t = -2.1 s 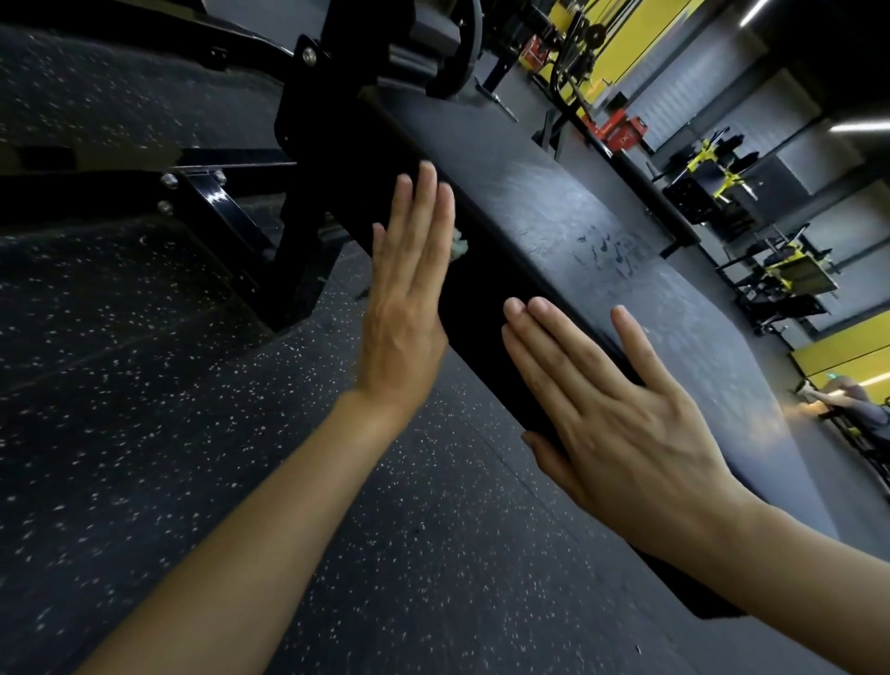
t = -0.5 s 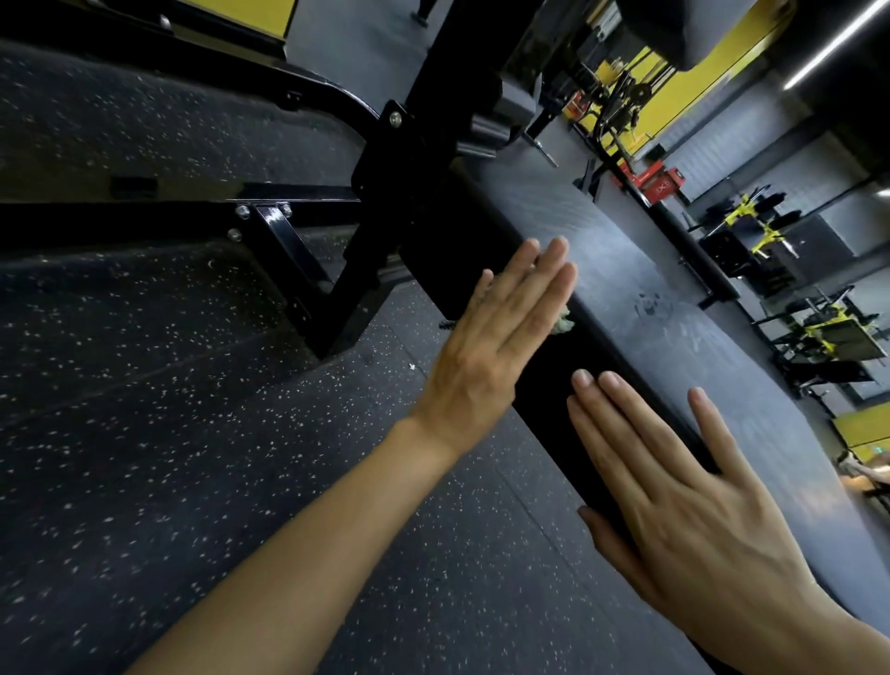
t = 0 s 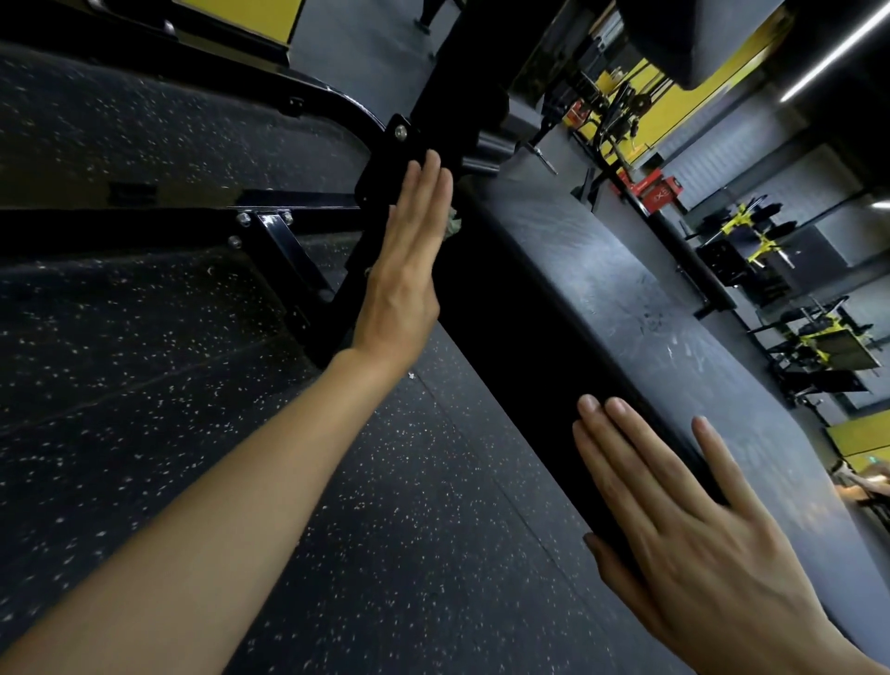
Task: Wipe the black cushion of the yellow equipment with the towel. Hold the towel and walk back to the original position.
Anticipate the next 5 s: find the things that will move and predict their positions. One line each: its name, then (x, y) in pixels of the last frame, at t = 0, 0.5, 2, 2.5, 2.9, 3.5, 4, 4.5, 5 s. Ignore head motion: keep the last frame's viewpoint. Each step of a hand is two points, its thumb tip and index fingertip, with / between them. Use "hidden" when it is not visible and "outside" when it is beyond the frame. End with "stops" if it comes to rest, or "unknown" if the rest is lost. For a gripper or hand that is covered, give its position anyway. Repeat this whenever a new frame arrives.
small green knitted towel: (453, 224) (507, 310) (526, 286) (723, 441) outside outside outside outside outside
left hand: (408, 260)/(426, 175) (517, 337)/(541, 272) (500, 321)/(504, 250) (679, 457)/(714, 386) outside outside outside outside outside
right hand: (602, 513)/(594, 412) (600, 514)/(595, 412) (601, 508)/(594, 411) (770, 640)/(769, 507) outside outside outside outside outside

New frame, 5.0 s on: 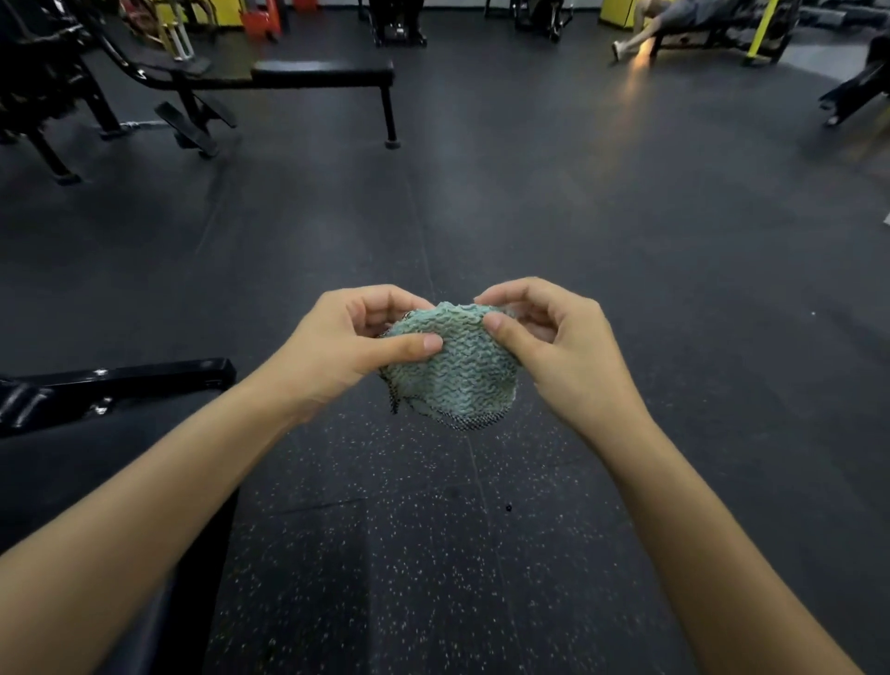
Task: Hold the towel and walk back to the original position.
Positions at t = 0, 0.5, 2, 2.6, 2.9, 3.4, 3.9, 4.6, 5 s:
small green knitted towel: (455, 365) (578, 86) outside outside outside outside outside outside outside
left hand: (437, 346)/(440, 321) (551, 38)/(543, 29) outside outside outside outside outside outside outside
right hand: (483, 318)/(474, 309) (628, 39)/(616, 8) outside outside outside outside outside outside outside

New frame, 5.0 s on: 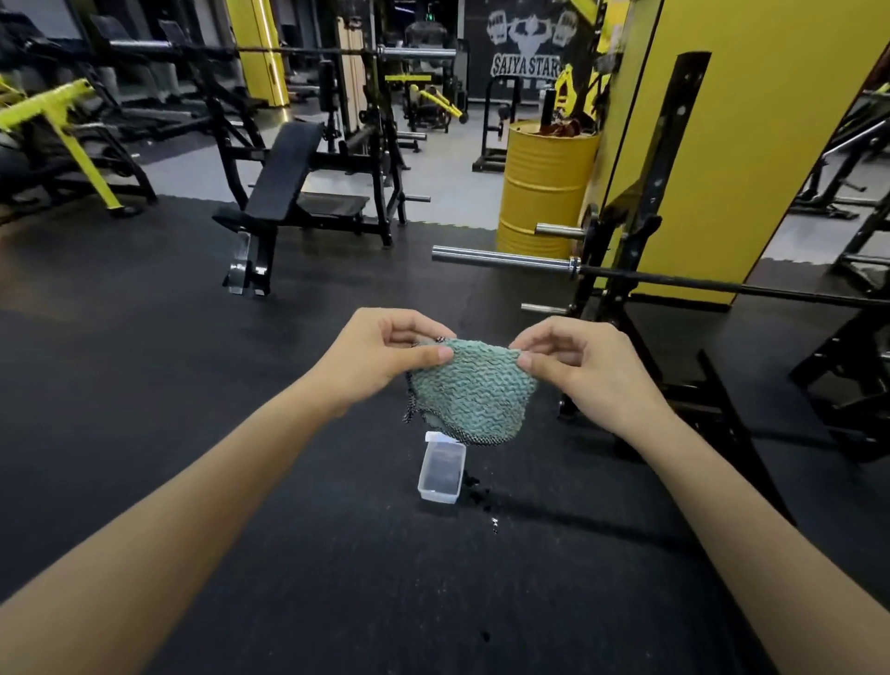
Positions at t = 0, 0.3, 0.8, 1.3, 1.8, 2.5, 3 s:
small green knitted towel: (473, 390) (466, 313) (460, 288) (449, 381) (435, 453) (436, 488) (439, 494)
left hand: (446, 356)/(450, 344) (450, 297)/(453, 288) (449, 281)/(451, 276) (441, 376)/(442, 370) (428, 447)/(429, 442) (430, 480)/(432, 478) (428, 481)/(433, 480)
right hand: (517, 362)/(513, 356) (497, 301)/(493, 297) (481, 285)/(477, 279) (465, 379)/(462, 376) (449, 447)/(447, 446) (449, 482)/(447, 482) (452, 483)/(450, 481)

